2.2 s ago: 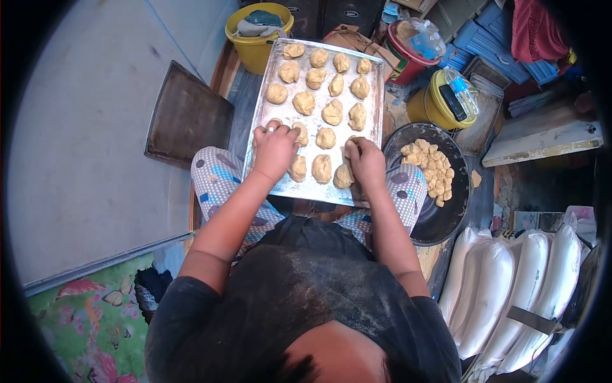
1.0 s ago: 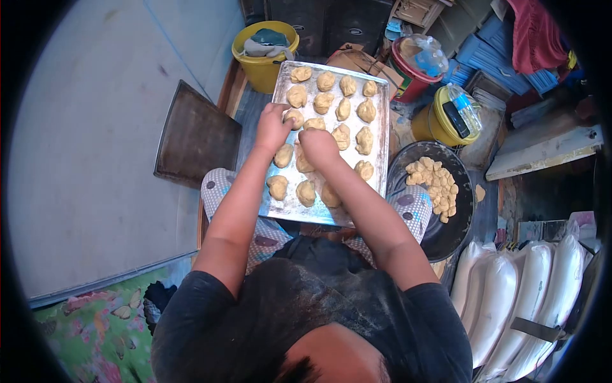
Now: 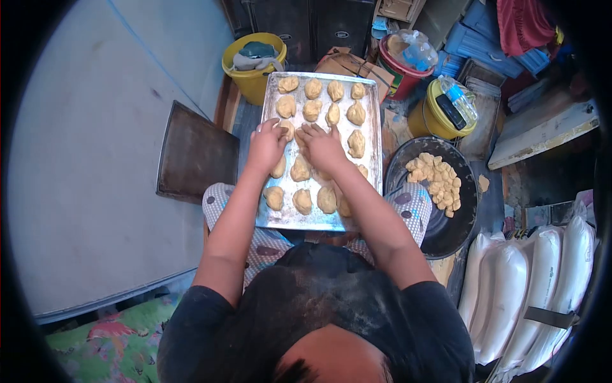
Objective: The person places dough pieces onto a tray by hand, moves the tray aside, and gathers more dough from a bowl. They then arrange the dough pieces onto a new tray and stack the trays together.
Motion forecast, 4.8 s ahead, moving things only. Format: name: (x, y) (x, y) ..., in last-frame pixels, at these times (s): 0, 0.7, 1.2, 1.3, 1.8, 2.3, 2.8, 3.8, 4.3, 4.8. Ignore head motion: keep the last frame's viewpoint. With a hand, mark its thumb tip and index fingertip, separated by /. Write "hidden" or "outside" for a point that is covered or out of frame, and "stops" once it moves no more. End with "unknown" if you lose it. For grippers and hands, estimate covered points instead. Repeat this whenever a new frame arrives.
left hand: (284, 137)/(284, 129) (293, 160)/(287, 148) (283, 146)/(283, 145) (283, 139)/(282, 139) (306, 116)/(301, 107) (293, 121)/(294, 107) (239, 118)/(241, 117) (230, 215)/(207, 189) (319, 209)/(319, 194) (297, 212)/(294, 199)
right hand: (305, 144)/(298, 127) (330, 147)/(324, 132) (340, 145)/(340, 135) (336, 150)/(334, 135) (351, 128)/(352, 115) (346, 122)/(351, 101) (323, 141)/(323, 132) (195, 179)/(194, 180) (353, 187)/(358, 172) (343, 219)/(345, 194)

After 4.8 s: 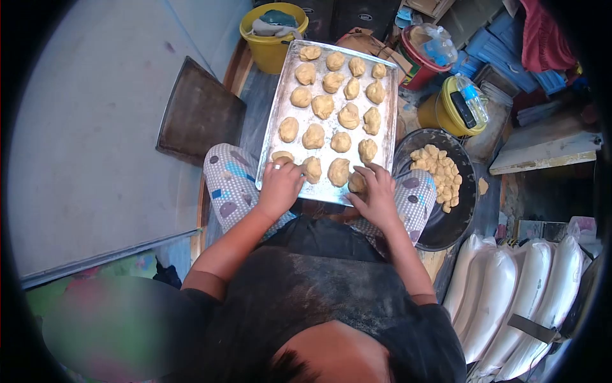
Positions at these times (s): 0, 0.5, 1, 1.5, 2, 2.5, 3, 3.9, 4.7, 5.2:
metal baking tray: (200, 113) (200, 113) (200, 113) (200, 113) (214, 106) (189, 61) (322, 116) (321, 127) (346, 92) (346, 92)
left hand: (305, 180)/(304, 166) (286, 139)/(280, 129) (299, 99)/(300, 90) (268, 57)/(254, 44) (194, 92)/(183, 97) (169, 104)/(167, 97) (307, 197)/(315, 192) (262, 154)/(259, 137) (443, 164)/(439, 158) (417, 182)/(413, 178)
right hand: (353, 192)/(358, 167) (310, 188)/(308, 163) (317, 119)/(318, 103) (370, 100)/(378, 79) (280, 141)/(277, 111) (283, 126)/(292, 98) (385, 144)/(392, 135) (346, 98)/(387, 60) (444, 157)/(451, 158) (445, 155)/(444, 161)

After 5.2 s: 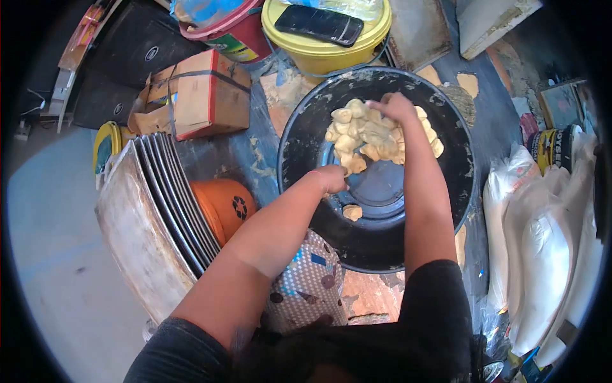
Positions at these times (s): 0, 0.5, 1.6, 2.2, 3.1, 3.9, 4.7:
metal baking tray: (142, 235) (142, 235) (142, 235) (142, 235) (166, 255) (169, 256) (177, 244)
bunch of dough pieces: (363, 137) (347, 193) (340, 180) (143, 285) (153, 283) stops
left hand: (346, 186)/(341, 177) (325, 149)/(314, 141) (347, 192)/(354, 148) (119, 293)/(114, 268) (146, 251)/(147, 244) (143, 258)/(146, 256) (142, 259)/(143, 253)
right hand: (366, 106)/(379, 106) (354, 154)/(368, 139) (335, 189)/(362, 149) (151, 297)/(130, 257) (121, 259)/(128, 229) (121, 255)/(134, 223) (129, 240)/(143, 215)

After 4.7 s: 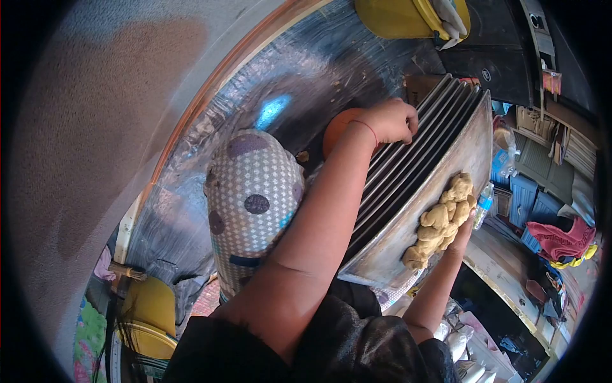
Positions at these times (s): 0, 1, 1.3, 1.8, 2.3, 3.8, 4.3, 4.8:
metal baking tray: (430, 203) (414, 188) stops
dough piece: hidden hidden (450, 170) (472, 114) (472, 107) stops
dough piece: hidden hidden (490, 212) (501, 160) (494, 172) stops
dough piece: hidden hidden hidden hidden (497, 186) (493, 202) stops
dough piece: hidden hidden hidden hidden hidden (495, 233) (486, 214) (489, 214)
dough piece: hidden hidden hidden hidden hidden hidden (448, 228) (469, 214)
left hand: (411, 139)/(410, 130) (437, 147)/(438, 134) (460, 189)/(471, 179) (487, 137)/(491, 131) (486, 167)/(488, 150) (479, 160)/(484, 151) (466, 194)/(468, 186) (475, 204)/(475, 199)
right hand: (474, 207)/(465, 188) (479, 207)/(499, 190) (478, 205)/(492, 185) (490, 161)/(494, 153) (501, 185)/(500, 178) (475, 204)/(485, 198) (472, 214)/(477, 208) (478, 213)/(479, 204)

